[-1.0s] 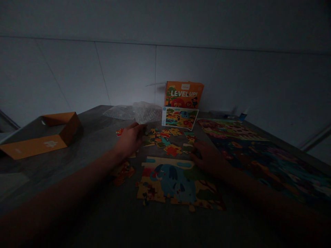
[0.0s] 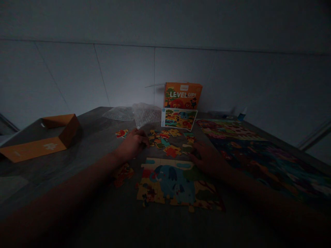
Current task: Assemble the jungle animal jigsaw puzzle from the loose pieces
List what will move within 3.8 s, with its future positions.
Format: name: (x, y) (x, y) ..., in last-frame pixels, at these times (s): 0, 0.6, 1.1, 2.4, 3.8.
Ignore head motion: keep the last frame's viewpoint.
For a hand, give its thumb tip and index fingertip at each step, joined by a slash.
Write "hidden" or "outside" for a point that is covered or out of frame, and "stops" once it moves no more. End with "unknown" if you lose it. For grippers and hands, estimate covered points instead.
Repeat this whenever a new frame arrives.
blue and green jigsaw piece: (140, 140) (130, 137) stops
left hand: (141, 143)/(149, 149) (152, 148)/(153, 142) (152, 147)/(152, 141) (155, 143)/(158, 129) (158, 156)/(161, 149)

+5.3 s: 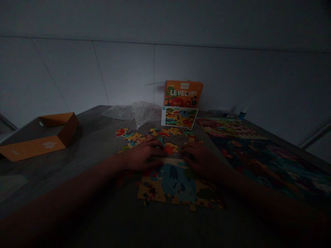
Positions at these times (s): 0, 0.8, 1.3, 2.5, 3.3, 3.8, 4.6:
yellow jigsaw piece: hidden hidden hidden (195, 164) (220, 219) (219, 224) (213, 227)
left hand: (162, 164)/(169, 157) (163, 165)/(168, 159) (162, 161)/(165, 157) (168, 215)/(189, 179) (164, 194)/(181, 171) stops
right hand: (185, 157)/(179, 156) (183, 160)/(178, 148) (183, 159)/(177, 154) (196, 156)/(193, 155) (213, 207)/(233, 205) (214, 216)/(230, 205) outside/(208, 208)

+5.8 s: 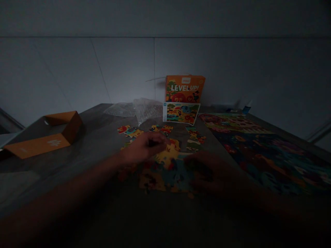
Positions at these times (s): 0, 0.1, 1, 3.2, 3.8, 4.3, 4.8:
yellow jigsaw piece: (167, 154) (159, 141) (159, 144) (152, 136) stops
red and yellow lion jigsaw piece: (124, 129) (124, 129) (124, 129) (124, 121) (184, 169) (187, 171) (186, 172)
left hand: (167, 147)/(170, 147) (159, 136)/(159, 136) (157, 140)/(156, 143) (125, 121)/(124, 122) (180, 166)/(176, 171) (174, 191)/(187, 166) (173, 190)/(186, 166)
right hand: (190, 182)/(184, 162) (192, 185)/(185, 163) (199, 196)/(186, 161) (201, 197)/(186, 163) (195, 168)/(194, 170) (195, 168)/(198, 174) (195, 170)/(196, 173)

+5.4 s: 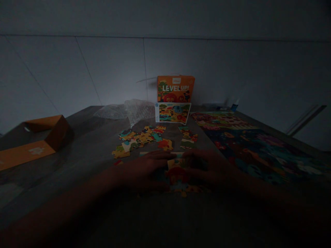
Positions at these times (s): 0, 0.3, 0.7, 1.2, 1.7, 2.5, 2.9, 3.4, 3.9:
red and yellow lion jigsaw piece: (177, 172) (177, 174) (179, 182) (185, 206) (187, 211) stops
left hand: (166, 190)/(180, 166) (166, 191)/(178, 167) (166, 190)/(178, 165) (165, 199)/(177, 180) (171, 222)/(182, 189) (169, 211)/(183, 190) stops
right hand: (184, 172)/(180, 163) (185, 176)/(178, 163) (187, 184)/(182, 169) (196, 206)/(191, 189) (198, 212)/(204, 206) (200, 211)/(192, 193) (198, 212)/(193, 193) (201, 219)/(191, 193) (201, 218)/(190, 193)

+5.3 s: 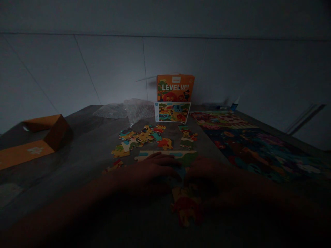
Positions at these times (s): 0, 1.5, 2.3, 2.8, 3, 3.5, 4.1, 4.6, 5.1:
red and yellow lion jigsaw piece: (187, 205) (186, 173) (180, 170) stops
left hand: (169, 189)/(180, 182) (166, 187)/(178, 173) (169, 174)/(171, 174) stops
right hand: (202, 212)/(188, 188) (190, 169)/(190, 163) (188, 162)/(186, 161) (185, 170)/(182, 160) stops

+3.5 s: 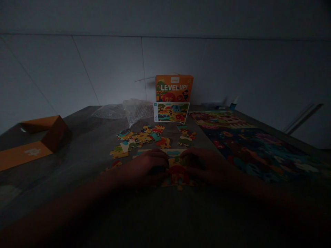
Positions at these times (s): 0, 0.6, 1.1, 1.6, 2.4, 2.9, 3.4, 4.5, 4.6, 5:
red and yellow lion jigsaw piece: (178, 170) (178, 171) (178, 170) (177, 171) (187, 148) (201, 151) (197, 139) (185, 141) stops
left hand: (167, 175)/(168, 176) (167, 174)/(169, 175) (167, 175)/(168, 175) (167, 175)/(168, 176) (168, 174)/(170, 177) (166, 177)/(171, 170) stops
right hand: (184, 171)/(181, 161) (184, 171)/(180, 160) (183, 170)/(180, 161) (183, 170)/(180, 161) (193, 149)/(195, 153) (202, 144)/(205, 151) (203, 137)/(201, 133) (192, 146)/(189, 140) (193, 146)/(189, 140) (193, 143)/(187, 139)

